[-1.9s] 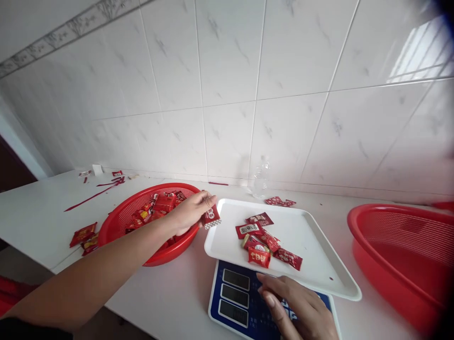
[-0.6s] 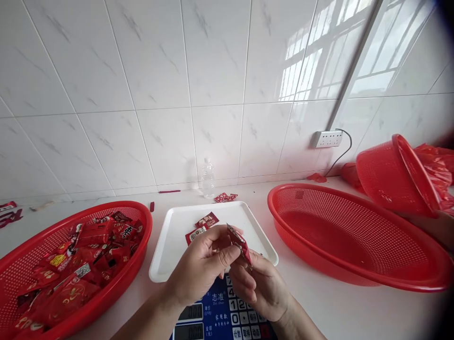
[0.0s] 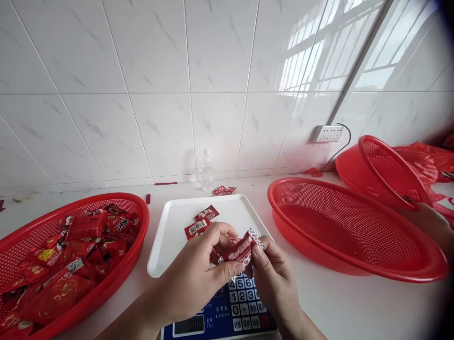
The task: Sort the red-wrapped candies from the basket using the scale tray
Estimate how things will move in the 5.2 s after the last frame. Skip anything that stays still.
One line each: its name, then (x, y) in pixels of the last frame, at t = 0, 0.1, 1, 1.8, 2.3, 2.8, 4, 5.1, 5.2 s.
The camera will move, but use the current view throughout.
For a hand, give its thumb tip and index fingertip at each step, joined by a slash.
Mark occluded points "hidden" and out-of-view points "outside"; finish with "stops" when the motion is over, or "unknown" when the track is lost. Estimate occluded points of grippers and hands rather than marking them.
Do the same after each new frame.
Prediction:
dark red candy with white checkered ends: (241, 250) (240, 251) (237, 240) (249, 200) stops
small red and white candy: hidden hidden hidden hidden hidden hidden (127, 245) (210, 229) (210, 229)
left hand: (248, 260)/(245, 243) (244, 257)/(244, 243) (232, 244)/(241, 240) (210, 194)/(216, 186) (177, 230)/(187, 223) (119, 269)/(129, 247) (123, 277)/(133, 254) (212, 211)/(209, 206) (222, 234)/(214, 210)
right hand: (253, 246)/(249, 263) (254, 246)/(249, 263) (248, 250)/(241, 248) (245, 268)/(236, 263) (222, 282)/(212, 279) (212, 282)/(202, 262) (212, 283)/(201, 272) (246, 241)/(239, 237) (255, 234)/(247, 230)

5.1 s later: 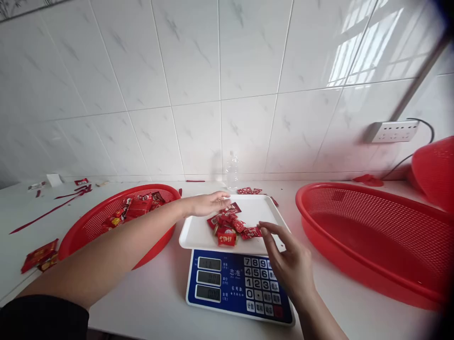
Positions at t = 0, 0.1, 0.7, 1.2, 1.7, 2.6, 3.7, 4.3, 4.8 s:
slim dark red candy: (251, 232) (251, 232) (251, 232) (251, 228) (318, 205) hidden hidden hidden hidden
red patterned candy: (238, 225) (238, 225) (238, 225) (238, 225) (238, 225) (238, 225) (241, 215) (333, 210) hidden
small red and white candy: (226, 220) (226, 220) (226, 220) (226, 220) (226, 220) (283, 197) hidden hidden hidden
left hand: (233, 201)/(231, 199) (241, 222)/(236, 204) (203, 200)/(208, 190) (172, 226)/(180, 218) (172, 222)/(182, 219) (175, 221)/(184, 220) (179, 222)/(188, 223) stops
right hand: (263, 230)/(257, 227) (272, 226)/(266, 223) (265, 227)/(260, 221) (255, 231)/(249, 225) (316, 206)/(310, 200) (288, 199)/(286, 199) (241, 217)/(239, 216) (330, 208)/(332, 213) (260, 217)/(257, 207)

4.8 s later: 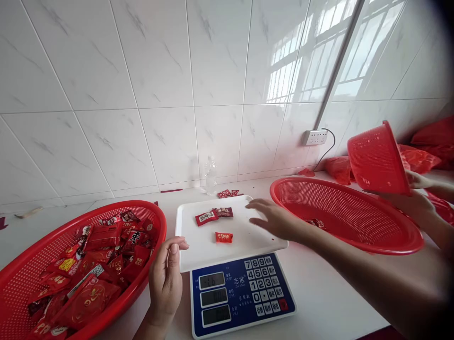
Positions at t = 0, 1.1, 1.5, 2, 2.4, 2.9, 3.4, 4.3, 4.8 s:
bright red candy with pale lettering: (224, 238) (306, 201) hidden hidden hidden hidden hidden hidden hidden
dark red candy with white label: (206, 217) (206, 217) (206, 217) (204, 218) (217, 212) (294, 207) hidden hidden hidden
red packet with black characters: hidden hidden hidden hidden hidden hidden hidden (134, 228) (208, 231)
left hand: (174, 246)/(183, 243) (177, 246)/(187, 245) (178, 246)/(187, 245) (176, 245)/(186, 244) (178, 247)/(188, 245) (182, 249)/(192, 248) (171, 243)/(178, 238) (146, 224)/(143, 222) (201, 211)/(196, 204)
right hand: (251, 219)/(245, 209) (306, 198)/(300, 201) (302, 199)/(301, 209) (212, 227)/(205, 213) (227, 216)/(221, 215) (304, 196)/(300, 195) (249, 228)/(246, 219) (264, 228)/(258, 223) (263, 228)/(257, 224)

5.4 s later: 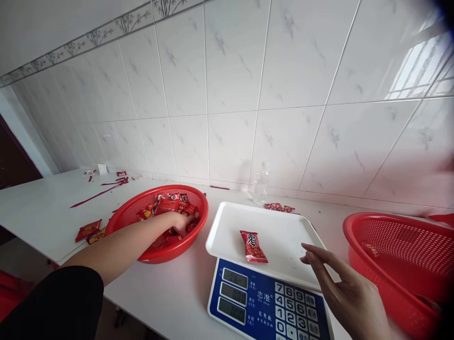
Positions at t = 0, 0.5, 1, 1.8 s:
dark red candy with white emblem: hidden hidden (206, 205) (273, 239)
small orange-red candy: hidden hidden (212, 194) (258, 226)
left hand: (193, 230)/(193, 225) (195, 229)/(195, 227) (211, 200)/(207, 195) (262, 229)/(263, 228)
right hand: (307, 256)/(301, 249) (306, 257)/(301, 248) (306, 255)/(299, 249) (294, 258)/(287, 250)

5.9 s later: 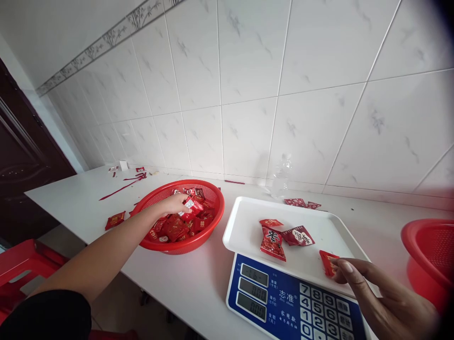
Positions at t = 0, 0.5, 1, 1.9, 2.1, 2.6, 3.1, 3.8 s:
red packet with black characters: (272, 242) (272, 242) (272, 242) (272, 242) (272, 242) (272, 242) (293, 246) (287, 247)
small orange-red candy with pale lettering: (329, 263) (332, 264) (345, 261) (345, 261) (345, 261) (345, 261) (315, 264) (316, 266)
large red packet with gold emblem: (192, 207) (214, 195) (320, 280) (331, 267) (331, 268) (261, 213) (272, 216) (275, 221)
left hand: (196, 210)/(193, 208) (218, 202)/(214, 198) (295, 272)/(305, 272) (333, 267)/(328, 250) (335, 272)/(327, 250) (268, 219)/(258, 198) (304, 252)/(292, 218) (231, 230)/(238, 226)
right hand: (338, 265)/(336, 273) (336, 265)/(334, 272) (351, 309)/(313, 277) (348, 274)/(331, 270) (338, 274)/(322, 267) (373, 263)/(352, 248) (330, 260)/(315, 246) (341, 254)/(329, 250)

